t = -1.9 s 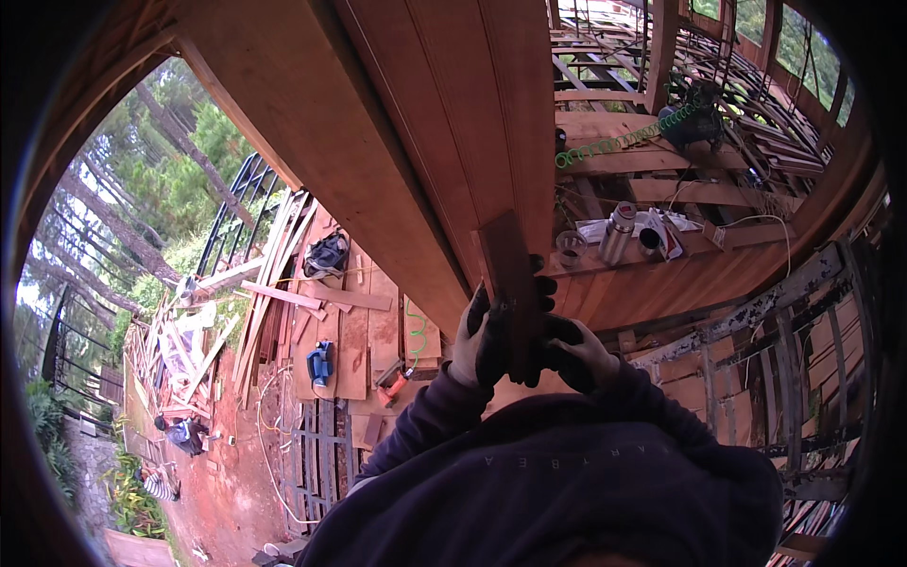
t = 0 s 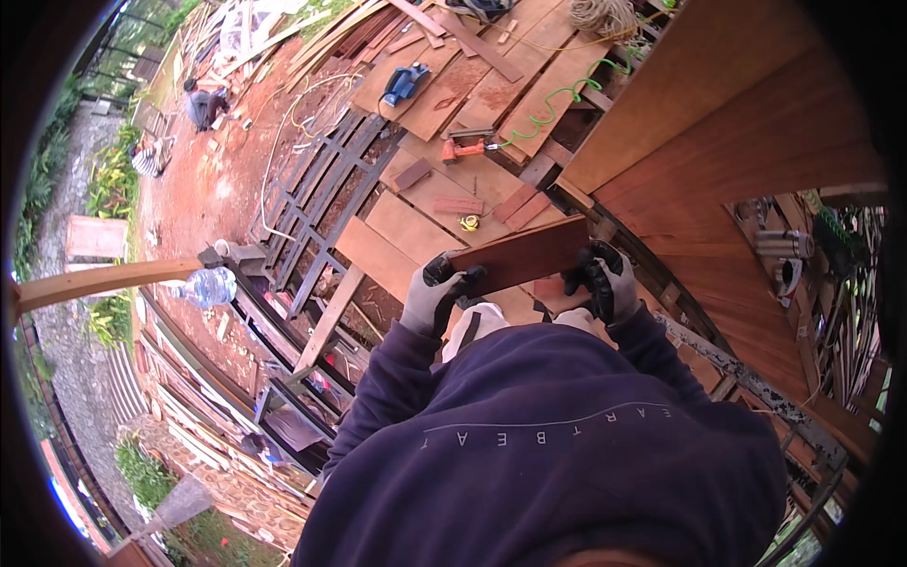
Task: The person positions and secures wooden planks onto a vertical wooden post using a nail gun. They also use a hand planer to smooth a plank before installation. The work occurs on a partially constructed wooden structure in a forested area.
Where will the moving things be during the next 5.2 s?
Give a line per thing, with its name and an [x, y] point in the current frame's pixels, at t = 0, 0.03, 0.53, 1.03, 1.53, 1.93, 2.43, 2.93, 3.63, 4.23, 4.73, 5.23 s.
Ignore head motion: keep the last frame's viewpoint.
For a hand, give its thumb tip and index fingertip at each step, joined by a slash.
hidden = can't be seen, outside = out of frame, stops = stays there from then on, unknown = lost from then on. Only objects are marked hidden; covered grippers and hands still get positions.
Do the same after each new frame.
short reddish-brown wooden plank: [519, 255] [507, 254] [430, 226] [391, 171] [349, 191] [356, 195] [482, 98] [378, 136] [366, 161] [356, 148] [353, 147] [359, 155]
short reddish-brown wooden plank: hidden hidden hidden hidden hidden hidden [366, 154] [348, 139] [362, 152] [343, 152] [343, 149] hidden
left hand: [468, 274]/[471, 255] [457, 272]/[461, 255] [356, 240]/[375, 218] [356, 197]/[367, 188] [309, 200]/[336, 199] [317, 192]/[337, 197] [318, 169]/[334, 161] [313, 169]/[336, 142] [320, 194]/[328, 160] [362, 207]/[341, 126] [347, 220]/[358, 145] [358, 206]/[340, 122]
right hand: [591, 256]/[577, 252] [579, 252]/[565, 251] [498, 210]/[491, 220] [447, 157]/[444, 120] [377, 209]/[357, 152] [369, 218]/[365, 159] [497, 68]/[506, 39] [416, 132]/[448, 88] [426, 139]/[426, 137] [351, 154]/[362, 128] [346, 160]/[344, 87] [376, 147]/[386, 115]

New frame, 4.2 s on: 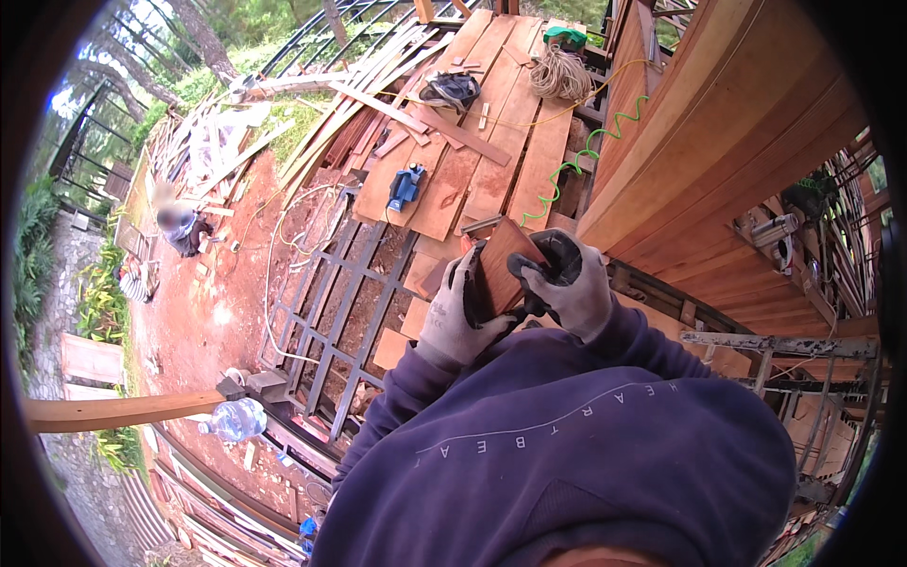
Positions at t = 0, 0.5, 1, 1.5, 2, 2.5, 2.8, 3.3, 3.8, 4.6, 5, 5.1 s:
short reddish-brown wooden plank: [510, 265] [518, 265] [512, 271] [507, 276] [492, 289] [484, 296] [489, 303] [494, 310] [504, 307] [556, 268] [562, 261] [562, 262]
left hand: [513, 319]/[478, 244] [517, 334]/[496, 261] [512, 319]/[485, 240] [429, 303]/[438, 271] [464, 351]/[427, 274] [453, 351]/[429, 281] [458, 361]/[436, 292] [461, 365]/[443, 299] [477, 357]/[454, 294] [530, 317]/[505, 253] [537, 301]/[512, 251] [534, 295]/[510, 253]
right hand: [524, 272]/[523, 246] [532, 279]/[514, 207] [540, 262]/[527, 230] [561, 239]/[542, 222] [546, 264]/[532, 248] [543, 267]/[530, 243] [547, 269]/[538, 245] [546, 279]/[539, 254] [555, 293]/[540, 274] [606, 280]/[585, 225] [611, 268]/[589, 216] [611, 267]/[589, 213]

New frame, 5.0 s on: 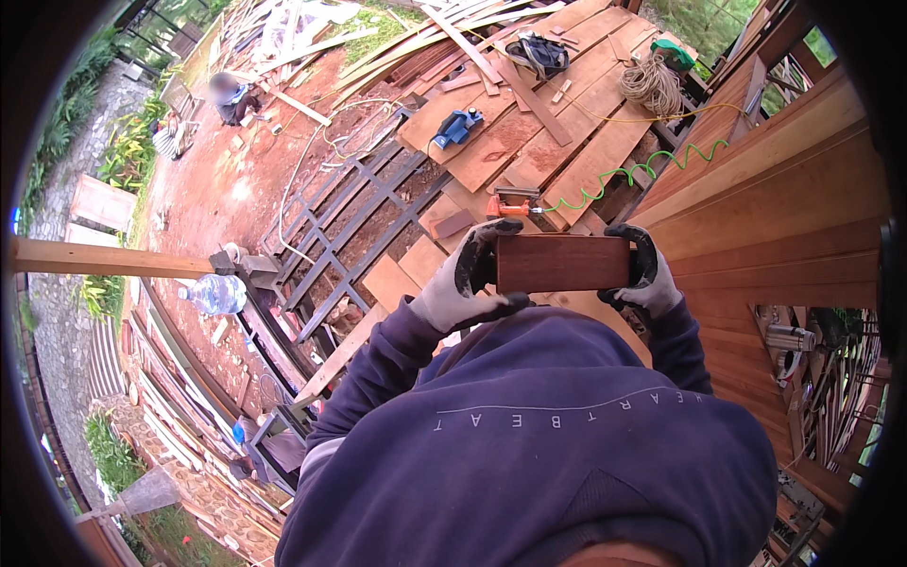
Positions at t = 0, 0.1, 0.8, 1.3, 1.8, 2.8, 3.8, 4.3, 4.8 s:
short reddish-brown wooden plank: [563, 264] [563, 264] [552, 233] [552, 207] [553, 216] [553, 219] [506, 273] [461, 314] [450, 310]
orange pneumatic nail gun: [512, 206] [512, 206] [512, 206] [512, 206] [512, 206] [512, 206] [512, 206] [512, 206] [495, 215]
left hand: [517, 294]/[514, 231] [518, 285]/[513, 233] [538, 257]/[518, 175] [555, 195]/[562, 141] [562, 207]/[567, 155] [551, 208]/[560, 157] [470, 276]/[474, 275] [442, 328]/[433, 317] [431, 317]/[427, 312]
right hand: [611, 294]/[614, 230] [612, 292]/[614, 228] [604, 263]/[591, 271] [575, 291]/[615, 208] [569, 303]/[606, 215] [585, 287]/[603, 217] [553, 257]/[549, 259] [515, 243]/[516, 228] [498, 226]/[503, 222]

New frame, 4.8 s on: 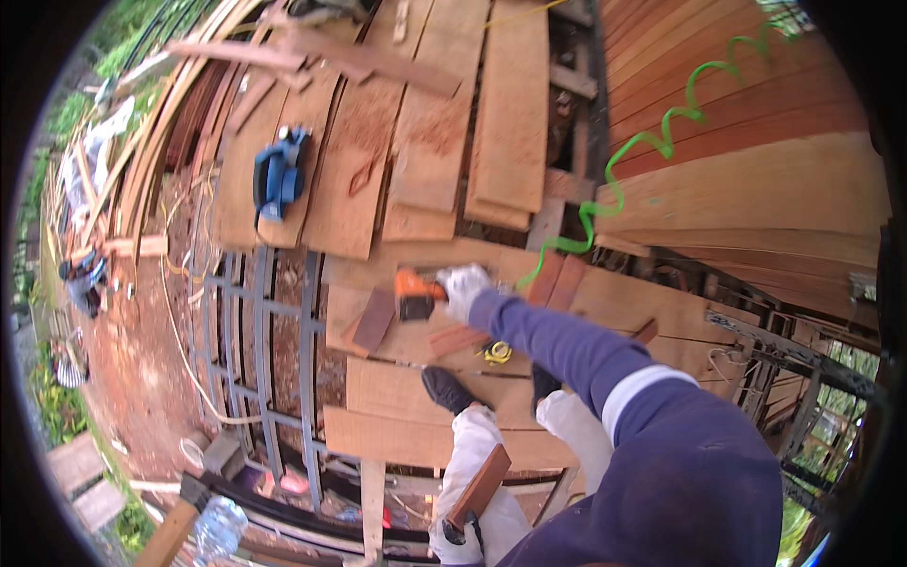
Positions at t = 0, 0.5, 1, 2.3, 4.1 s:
short reddish-brown wooden plank: [479, 488] [485, 462] hidden hidden hidden
orange pneumatic nail gun: [429, 291] [744, 509] hidden hidden hidden
left hand: [467, 520]/[455, 514] [449, 493]/[440, 479] unknown
right hand: [444, 300]/[446, 286] [695, 548]/[697, 528] unknown

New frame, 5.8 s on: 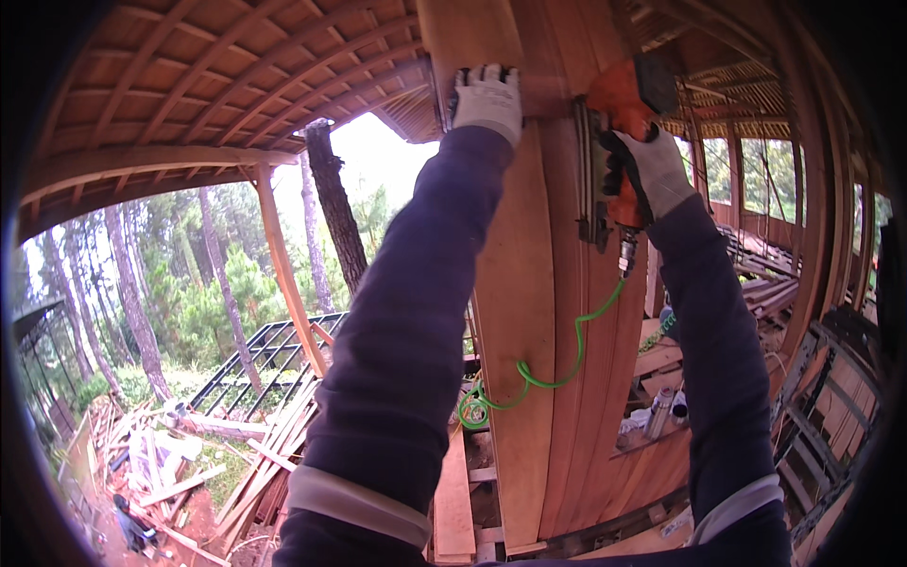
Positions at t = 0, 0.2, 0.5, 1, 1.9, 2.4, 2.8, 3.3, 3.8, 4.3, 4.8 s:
short reddish-brown wooden plank: [522, 96] [529, 98] [526, 98] [529, 98] [526, 99] [526, 98] [526, 94] [540, 98] [542, 95] [531, 92] [524, 94]
orange pneumatic nail gun: [619, 149] [620, 142] [620, 142] [622, 140] [623, 138] [622, 139] [624, 139] [622, 138] [627, 137] [597, 127] [588, 126]
left hand: [515, 114]/[508, 67] [515, 101]/[511, 67] [519, 114]/[511, 68] [519, 113]/[510, 67] [518, 114]/[508, 68] [517, 112]/[509, 66] [515, 110]/[507, 66] [519, 99]/[514, 69] [523, 92]/[517, 67] [520, 110]/[516, 71] [521, 112]/[513, 64]
right hand: [608, 132]/[611, 135] [610, 134]/[611, 138] [612, 133]/[612, 136] [612, 132]/[614, 134] [612, 133]/[614, 132] [614, 133]/[617, 131] [613, 133]/[618, 134] [618, 129]/[618, 131] [623, 130]/[623, 125] [581, 129]/[585, 128] [575, 130]/[587, 132]

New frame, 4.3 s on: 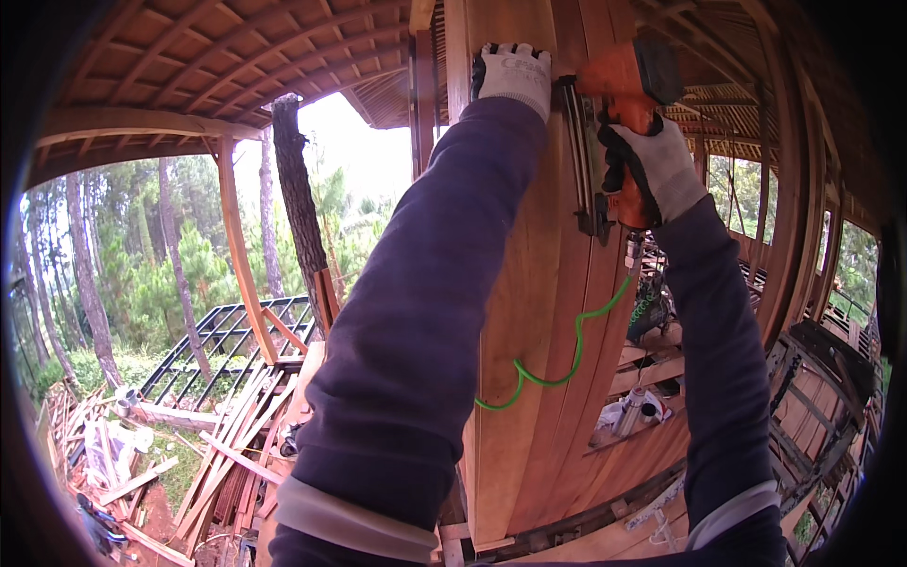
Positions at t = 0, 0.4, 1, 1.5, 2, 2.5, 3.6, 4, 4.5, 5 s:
short reddish-brown wooden plank: [546, 79] [538, 81] [505, 73] [526, 80] [526, 80] [526, 80] [526, 80] [526, 80] [526, 80] hidden
orange pneumatic nail gun: [618, 125] [606, 122] [600, 124] [635, 262] [470, 514] [485, 527] [482, 531] [456, 535] [449, 543] outside
left hand: [531, 96]/[533, 57] [532, 98]/[532, 49] [489, 92]/[482, 37] [385, 330]/[386, 310] [370, 453]/[375, 444] [382, 503]/[385, 496] outside outside outside outside
right hand: [602, 124]/[604, 123] [593, 124]/[601, 129] [589, 123]/[594, 130] [620, 313]/[614, 288] [462, 526]/[459, 520] [475, 540]/[473, 526] [471, 538]/[470, 536] [443, 548]/[444, 532] [441, 555]/[441, 543] outside

